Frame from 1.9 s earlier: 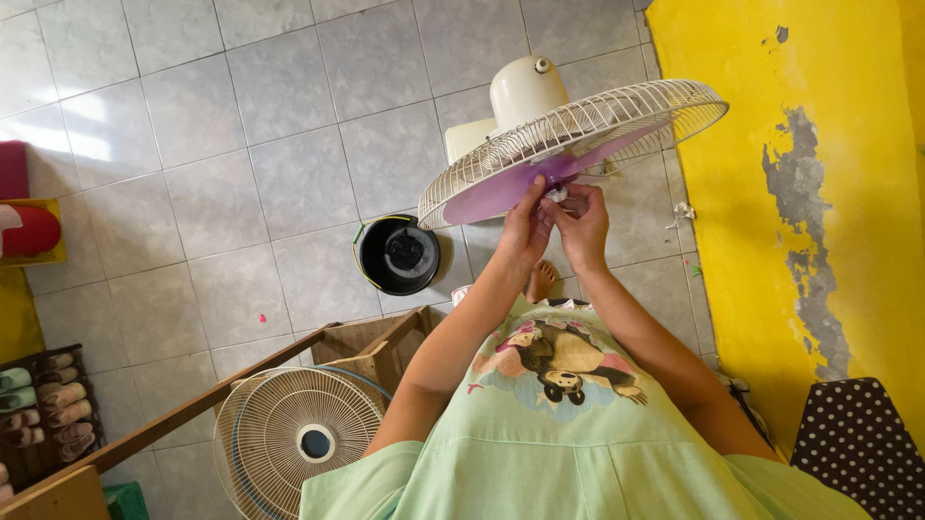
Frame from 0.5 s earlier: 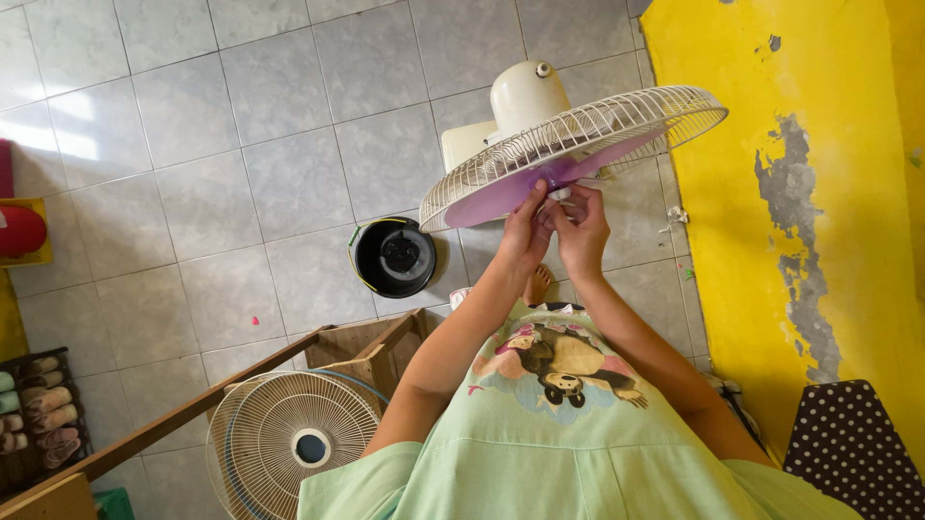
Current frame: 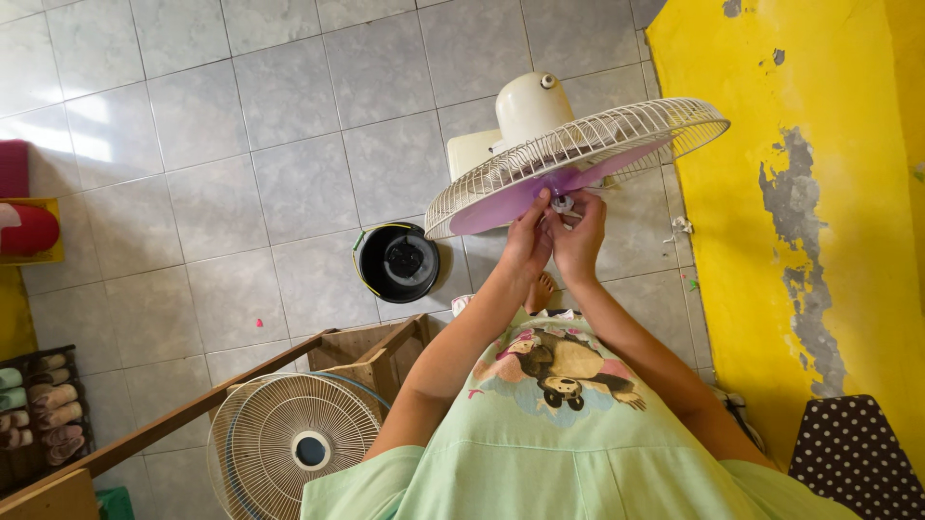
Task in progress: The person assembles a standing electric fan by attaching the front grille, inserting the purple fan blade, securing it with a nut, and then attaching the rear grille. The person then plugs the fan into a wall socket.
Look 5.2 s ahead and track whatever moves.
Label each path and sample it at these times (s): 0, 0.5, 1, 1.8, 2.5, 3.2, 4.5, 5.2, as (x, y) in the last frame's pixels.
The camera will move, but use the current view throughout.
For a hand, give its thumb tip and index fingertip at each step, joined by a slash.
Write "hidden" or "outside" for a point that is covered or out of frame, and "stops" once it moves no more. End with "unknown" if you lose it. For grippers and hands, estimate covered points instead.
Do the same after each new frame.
right hand: (551, 208)/(572, 196) (553, 208)/(569, 195) (555, 211)/(576, 199) (572, 219)/(582, 197) (579, 222)/(583, 195) (574, 224)/(573, 197) (556, 215)/(576, 202) (570, 201)/(563, 201)

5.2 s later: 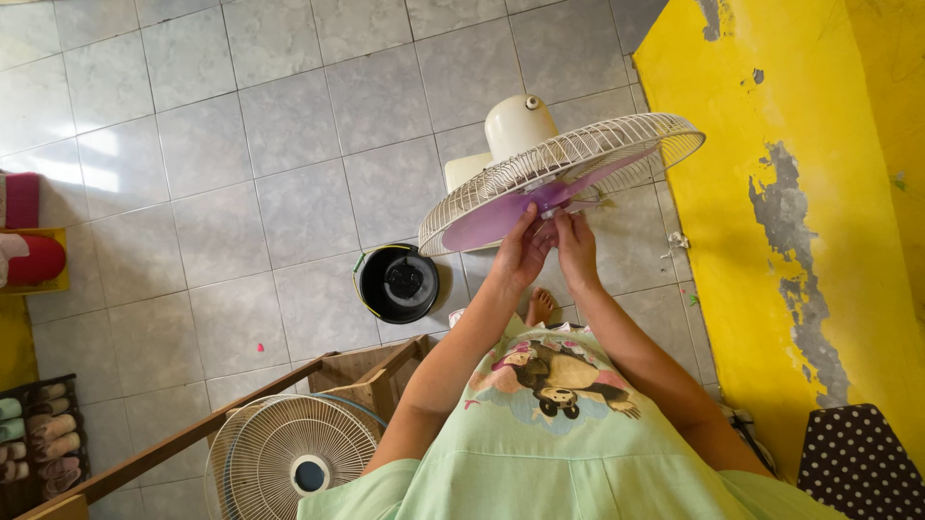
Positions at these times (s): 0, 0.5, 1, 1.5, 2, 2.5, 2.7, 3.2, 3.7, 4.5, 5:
small white blade nut: (551, 212) (550, 211) (545, 211) (543, 212) (545, 217) (547, 220) (547, 220) (549, 220) (690, 219) stops
purple fan blade: (545, 198) (544, 197) (540, 195) (539, 198) (541, 202) (543, 205) (543, 206) (548, 206) (691, 229) stops
left hand: (530, 208)/(543, 203) (528, 209)/(539, 209) (522, 208)/(535, 209) (523, 204)/(544, 205) (519, 212)/(541, 214) (521, 213)/(542, 215) (522, 213)/(543, 214) (528, 216)/(541, 220) (528, 261)/(536, 251) (521, 516)/(514, 506) outside
right hand: (559, 214)/(552, 215) (543, 220)/(561, 211) (541, 223)/(556, 214) (541, 213)/(552, 214) (551, 215)/(539, 217) (547, 217)/(550, 225) (547, 215)/(550, 224) (551, 226)/(551, 226) (536, 275)/(539, 258) outside (482, 510)/(483, 487)

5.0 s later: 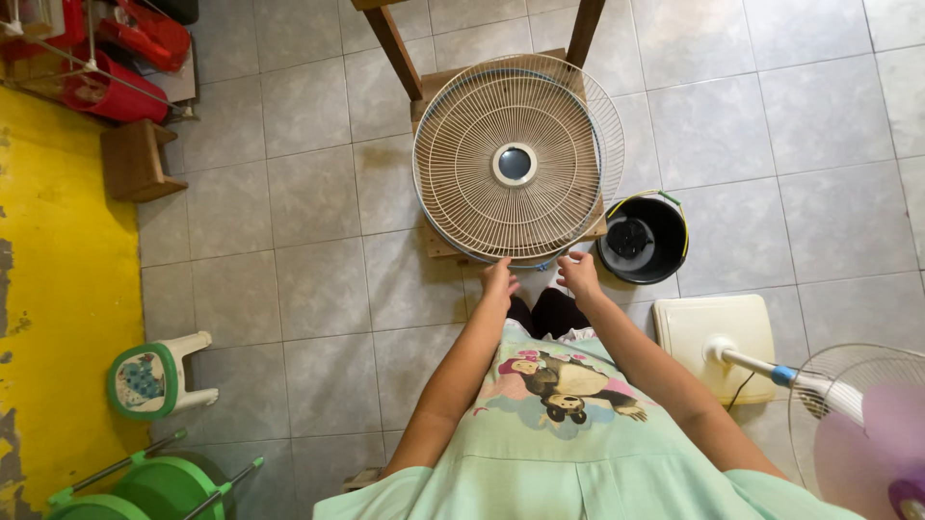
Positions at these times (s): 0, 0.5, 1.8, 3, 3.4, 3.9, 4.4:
blue plastic rim ring: (507, 168) (509, 171) (730, 214) (878, 65) outside outside outside
white wire front grille: (515, 163) (505, 166) (516, 172) (735, 25) stops
left hand: (510, 247)/(506, 253) (503, 244)/(507, 242) (536, 261)/(535, 255) (698, 226)/(695, 219) (850, 197)/(848, 188) outside outside
right hand: (557, 255)/(569, 250) (557, 239)/(558, 237) (690, 303)/(684, 296) (800, 261)/(803, 252) outside outside outside

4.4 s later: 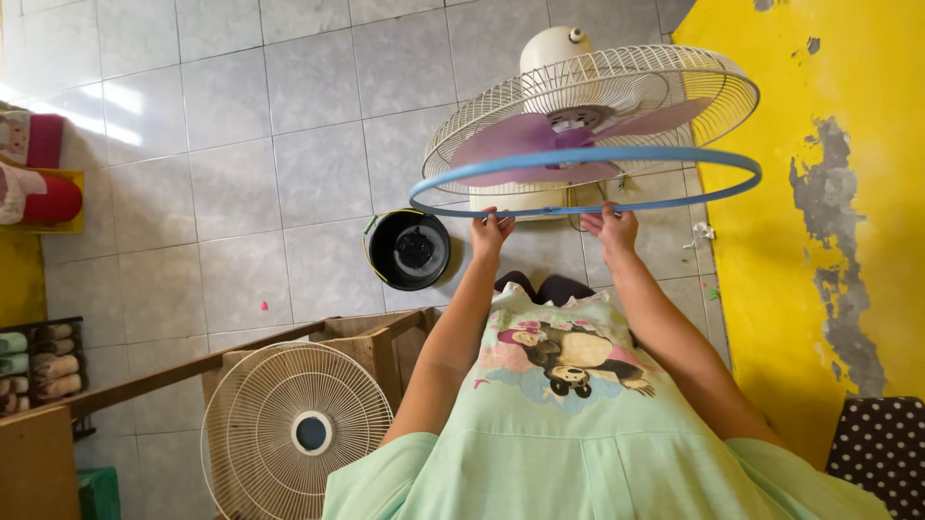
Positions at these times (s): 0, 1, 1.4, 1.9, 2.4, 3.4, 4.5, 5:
blue plastic rim ring: (585, 182) (581, 147) (583, 137) (578, 139) (595, 111) (592, 97) (607, 84) (604, 90)
left hand: (491, 209)/(495, 202) (491, 181)/(496, 182) (488, 180)/(493, 180) (456, 183)/(455, 188) (444, 152)/(418, 133) (507, 89)/(487, 71) (542, 85)/(526, 67) (570, 92)/(556, 70)
right hand: (606, 198)/(605, 197) (606, 165)/(598, 162) (610, 164)/(606, 161) (657, 157)/(651, 160) (715, 131)/(715, 121) (691, 83)/(707, 57) (637, 82)/(655, 63) (683, 90)/(695, 73)

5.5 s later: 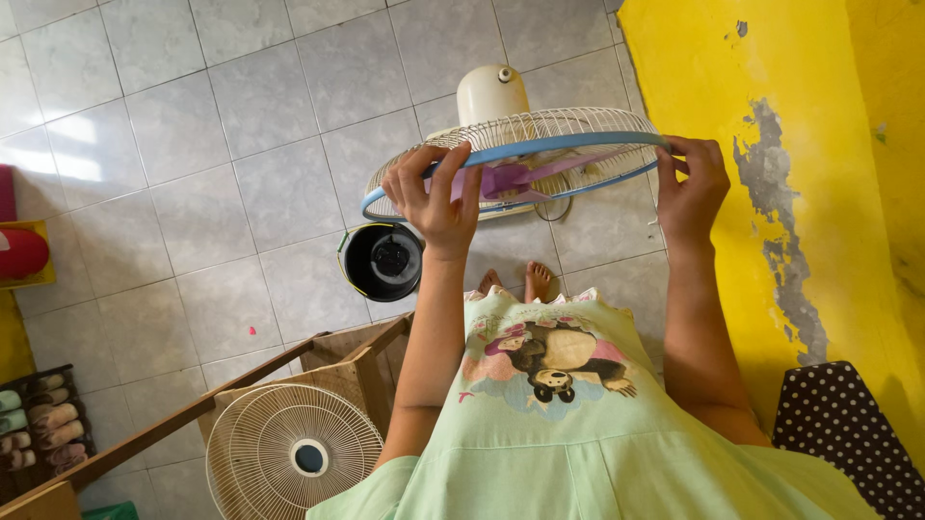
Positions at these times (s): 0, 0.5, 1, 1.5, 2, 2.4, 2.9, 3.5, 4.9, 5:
blue plastic rim ring: (516, 178) (530, 182) (544, 172) (599, 136) stops
white wire front grille: (306, 458) (306, 458) (306, 458) (306, 458) (306, 458) (306, 458) (404, 491) (383, 519) (529, 281) (558, 264)
left hand: (483, 157)/(467, 149) (390, 205)/(370, 189) (407, 221)/(407, 220) (498, 230)/(493, 224) (466, 323)/(465, 321) (459, 439)/(451, 434) (489, 496)/(473, 484) outside (420, 371)/(432, 347) (444, 339)/(449, 316)
right hand: (661, 149)/(667, 141) (642, 174)/(645, 170) (618, 169)/(621, 164) (557, 223)/(555, 219) (475, 322)/(474, 315) (464, 436)/(461, 428) (469, 474)/(465, 465) (439, 429)/(443, 423) (639, 331)/(661, 273) (664, 316)/(697, 259)

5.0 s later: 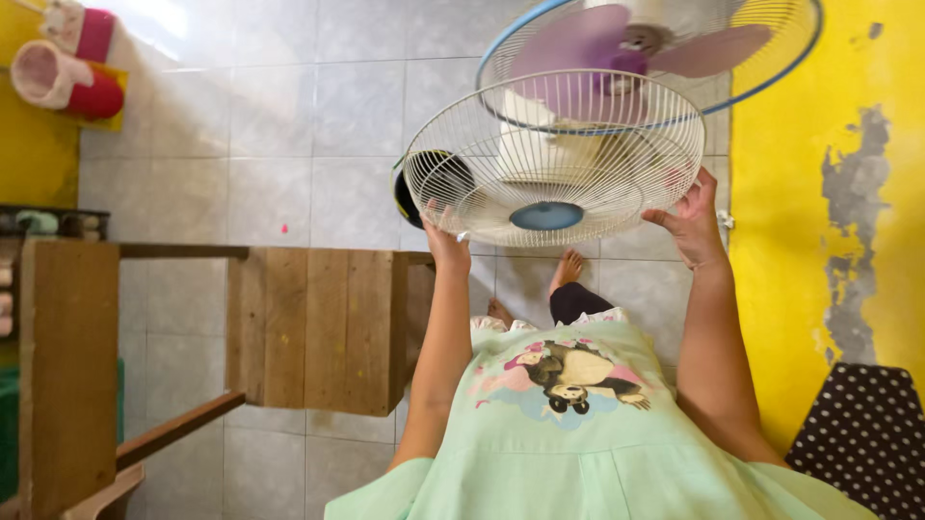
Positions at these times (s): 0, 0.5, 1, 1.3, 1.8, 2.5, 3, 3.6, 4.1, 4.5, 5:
blue plastic rim ring: (649, 48) (649, 48) (649, 48) (649, 48) (649, 48) (649, 48) (649, 48) outside outside outside outside
white wire front grille: (552, 170) (593, 160) (583, 122) (587, 99) (586, 95) (589, 98) (588, 122) (589, 98) (602, 106) (608, 75) (595, 85)
left hand: (423, 217)/(434, 203) (468, 133)/(483, 117) (460, 115)/(478, 101) (460, 100)/(480, 94) (474, 88)/(479, 86) (491, 86)/(520, 66) (520, 101)/(553, 75) (511, 111)/(550, 69) (514, 99)/(547, 58) (511, 103)/(541, 61) (513, 119)/(547, 73)
right hand: (644, 217)/(689, 162) (721, 122)/(745, 96) (694, 79)/(715, 28) (694, 57)/(718, 14) (692, 34)/outside (688, 66)/outside (703, 69)/(756, 3) outside outside outside outside

